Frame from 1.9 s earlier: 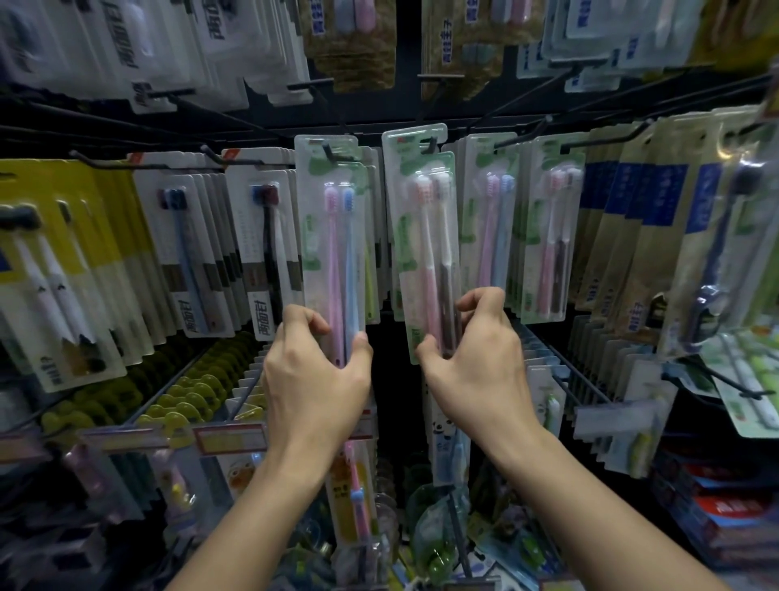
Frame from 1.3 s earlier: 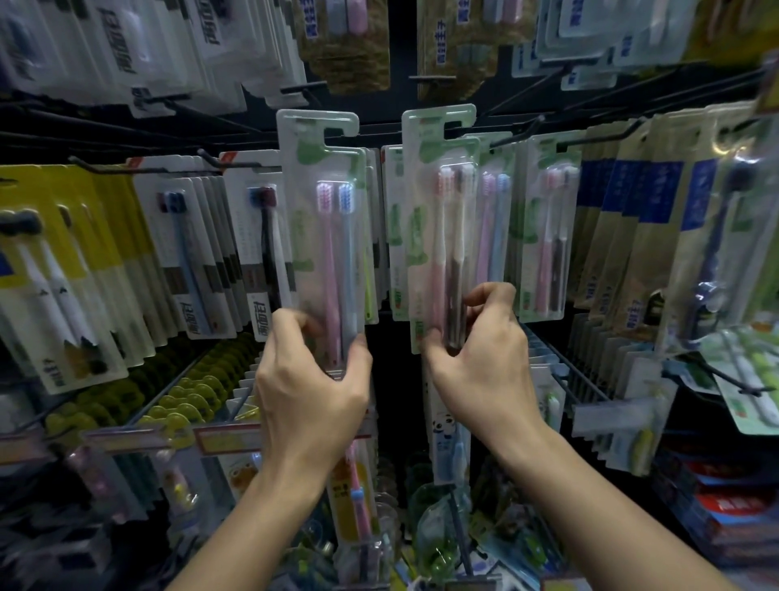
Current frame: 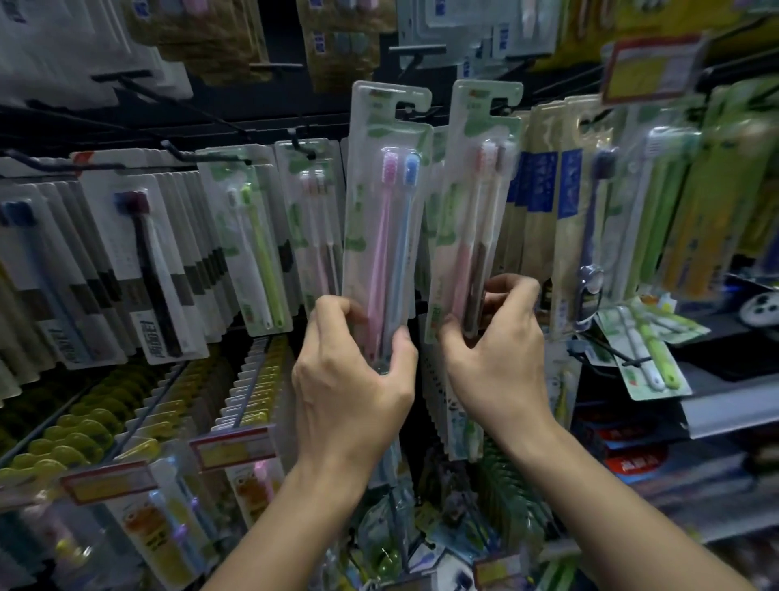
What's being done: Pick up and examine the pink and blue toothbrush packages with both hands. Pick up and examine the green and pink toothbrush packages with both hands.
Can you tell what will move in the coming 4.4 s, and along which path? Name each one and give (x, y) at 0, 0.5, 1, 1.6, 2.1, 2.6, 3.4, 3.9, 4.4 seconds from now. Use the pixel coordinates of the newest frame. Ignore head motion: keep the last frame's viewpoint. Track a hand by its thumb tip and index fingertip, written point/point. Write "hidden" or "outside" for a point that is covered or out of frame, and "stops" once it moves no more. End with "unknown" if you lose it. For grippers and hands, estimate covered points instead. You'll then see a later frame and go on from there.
pink and brown toothbrush pack: (472, 213) (483, 219) (473, 233) (463, 230) (455, 222) stops
green and white toothbrush pack: (247, 240) (247, 240) (247, 240) (247, 240) (247, 240) (247, 240) (247, 240) (247, 240) (231, 229)
left hand: (404, 328)/(363, 323) (412, 326)/(372, 317) (414, 322)/(377, 271) (418, 300)/(380, 254) (416, 319)/(381, 252) (406, 330)/(380, 284) (329, 321)/(318, 300) (268, 284)/(255, 272) (282, 285)/(281, 271)
right hand: (443, 315)/(485, 290) (463, 310)/(502, 284) (461, 314)/(496, 285) (464, 302)/(495, 272) (450, 313)/(483, 270) (449, 319)/(480, 281) (358, 325)/(372, 298) (296, 299)/(317, 255) (297, 318)/(303, 273)

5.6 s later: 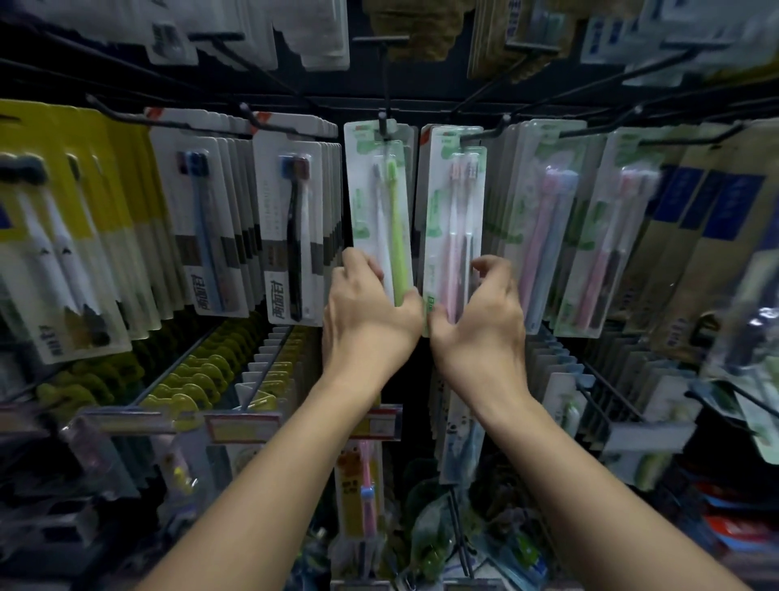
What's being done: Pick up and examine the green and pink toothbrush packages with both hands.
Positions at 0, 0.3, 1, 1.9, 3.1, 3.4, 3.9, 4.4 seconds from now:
green and white toothbrush pack: (382, 225) (379, 226) (377, 222) (372, 232) (366, 226) (396, 227) (468, 224) (543, 230)
pink and brown toothbrush pack: (454, 229) (457, 231) (456, 226) (466, 234) (473, 230) (491, 223) (566, 215) (654, 230)
left hand: (410, 278)/(377, 272) (404, 283)/(370, 275) (400, 291)/(364, 280) (397, 310)/(358, 297) (407, 319)/(361, 307) (425, 325)/(382, 309) (492, 328)/(445, 306) (553, 337)/(508, 305)
right hand: (435, 297)/(476, 260) (447, 296)/(485, 266) (441, 298)/(480, 273) (450, 321)/(492, 293) (449, 331)/(492, 300) (459, 328)/(506, 298) (511, 324)/(569, 296) (581, 329)/(645, 309)

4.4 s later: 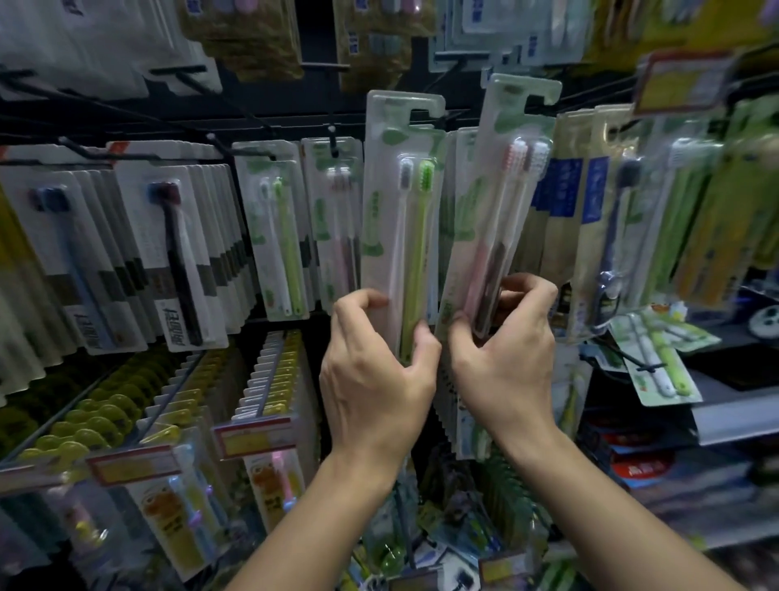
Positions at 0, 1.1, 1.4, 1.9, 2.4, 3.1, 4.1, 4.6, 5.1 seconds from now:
green and white toothbrush pack: (399, 227) (424, 236) (420, 236) (416, 231) stops
pink and brown toothbrush pack: (497, 216) (498, 235) (494, 235) (487, 232) (484, 226) stops
left hand: (423, 323)/(377, 300) (451, 316)/(412, 268) (445, 307)/(408, 251) (442, 301)/(404, 248) (444, 312)/(410, 263) (440, 336)/(409, 288) (348, 338)/(329, 308) (288, 310)/(280, 283) (299, 310)/(299, 284)
right hand: (453, 313)/(502, 286) (481, 317)/(518, 284) (488, 312)/(521, 275) (483, 307)/(514, 269) (485, 310)/(517, 271) (478, 318)/(509, 276) (379, 334)/(394, 299) (308, 308)/(321, 276) (317, 299)/(327, 258)

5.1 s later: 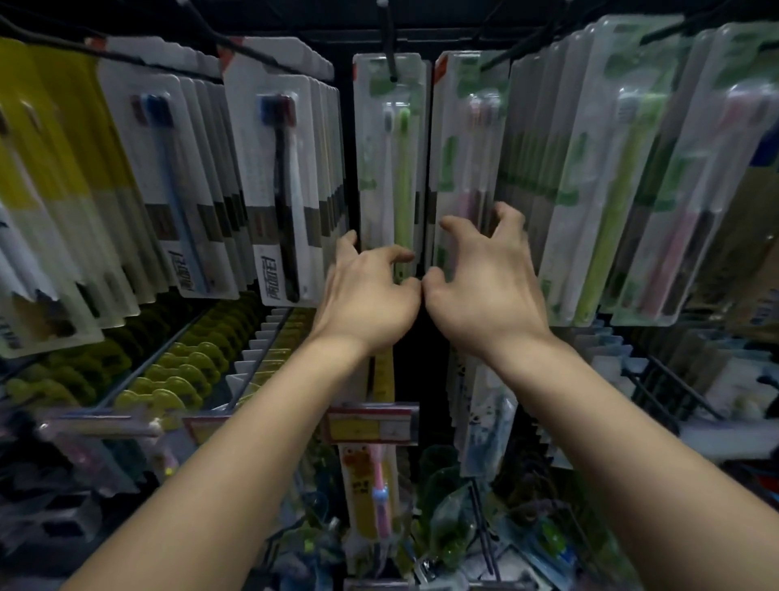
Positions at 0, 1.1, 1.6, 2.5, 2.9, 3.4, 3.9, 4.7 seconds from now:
green and white toothbrush pack: (391, 165) (390, 162) (388, 176) (380, 181) (377, 184) (366, 190) (357, 193) (442, 173)
pink and brown toothbrush pack: (467, 165) (468, 165) (467, 175) (477, 186) (485, 186) (496, 189) (505, 186) (553, 167)
left hand: (410, 274)/(409, 243) (408, 276)/(413, 245) (412, 262)/(387, 256) (406, 254)/(366, 249) (404, 270)/(362, 263) (397, 295)/(348, 288) (397, 311)/(345, 304) (473, 320)/(418, 309)
right hand: (435, 263)/(449, 214) (431, 272)/(442, 232) (436, 264)/(471, 233) (457, 270)/(506, 240) (465, 280)/(518, 243) (464, 292)/(526, 259) (469, 304)/(527, 266) (499, 303)/(568, 261)

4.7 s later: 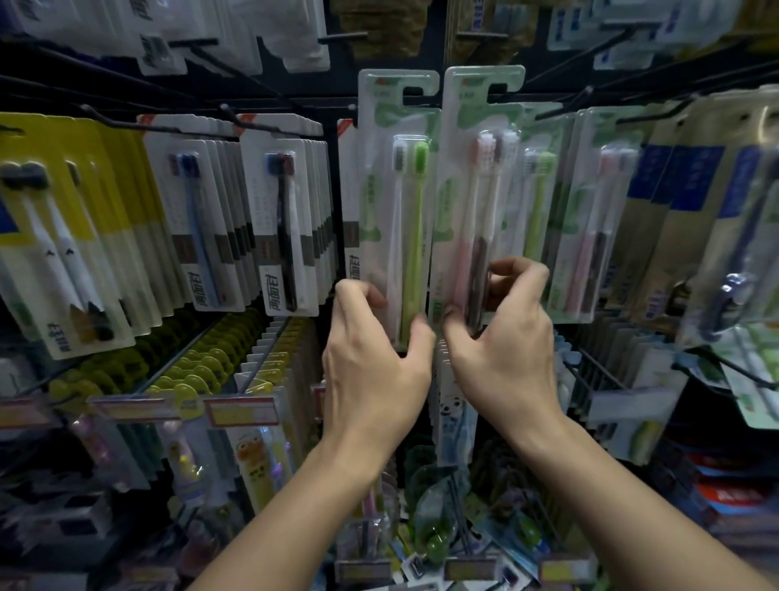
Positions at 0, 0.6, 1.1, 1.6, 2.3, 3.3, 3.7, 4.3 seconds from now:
green and white toothbrush pack: (398, 211) (488, 205) (524, 204) (533, 206) (526, 215) stops
pink and brown toothbrush pack: (477, 205) (565, 204) (610, 208) (618, 215) (606, 225) stops
left hand: (425, 315)/(383, 306) (507, 310)/(465, 298) (540, 306)/(503, 293) (550, 304)/(513, 290) (548, 297)/(514, 281) (540, 327)/(514, 290) (532, 325)/(512, 292) (490, 317)/(472, 293)
right hand: (446, 302)/(491, 270) (521, 307)/(576, 272) (570, 306)/(625, 276) (582, 305)/(634, 275) (590, 303)/(631, 269) (592, 305)/(639, 273) (592, 306)/(640, 270) (577, 291)/(584, 294)

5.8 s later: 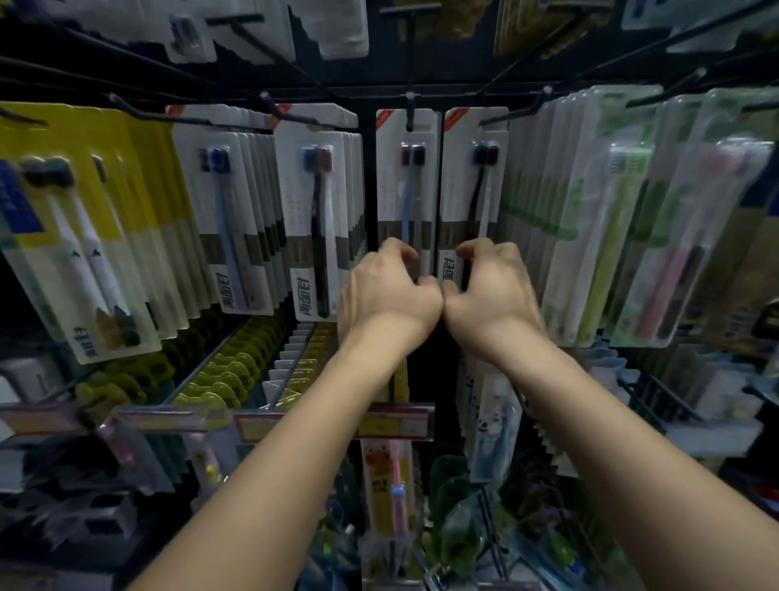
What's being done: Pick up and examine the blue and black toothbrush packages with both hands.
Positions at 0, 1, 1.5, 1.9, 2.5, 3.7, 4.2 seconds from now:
blue toothbrush pack with white card: (405, 195) (405, 195) (406, 192) (406, 198) (408, 207) (410, 213) (407, 222)
black toothbrush pack with white card: (471, 197) (471, 197) (471, 195) (470, 201) (475, 207) (483, 213) (486, 220)
left hand: (429, 269)/(417, 248) (429, 291)/(426, 241) (429, 297)/(425, 245) (428, 307)/(432, 252) (434, 275)/(431, 252) (447, 290)/(368, 238) (434, 305)/(358, 246)
right hand: (445, 273)/(460, 243) (440, 294)/(453, 244) (442, 298)/(457, 244) (444, 307)/(451, 253) (463, 287)/(466, 270) (457, 297)/(519, 243) (461, 315)/(524, 250)

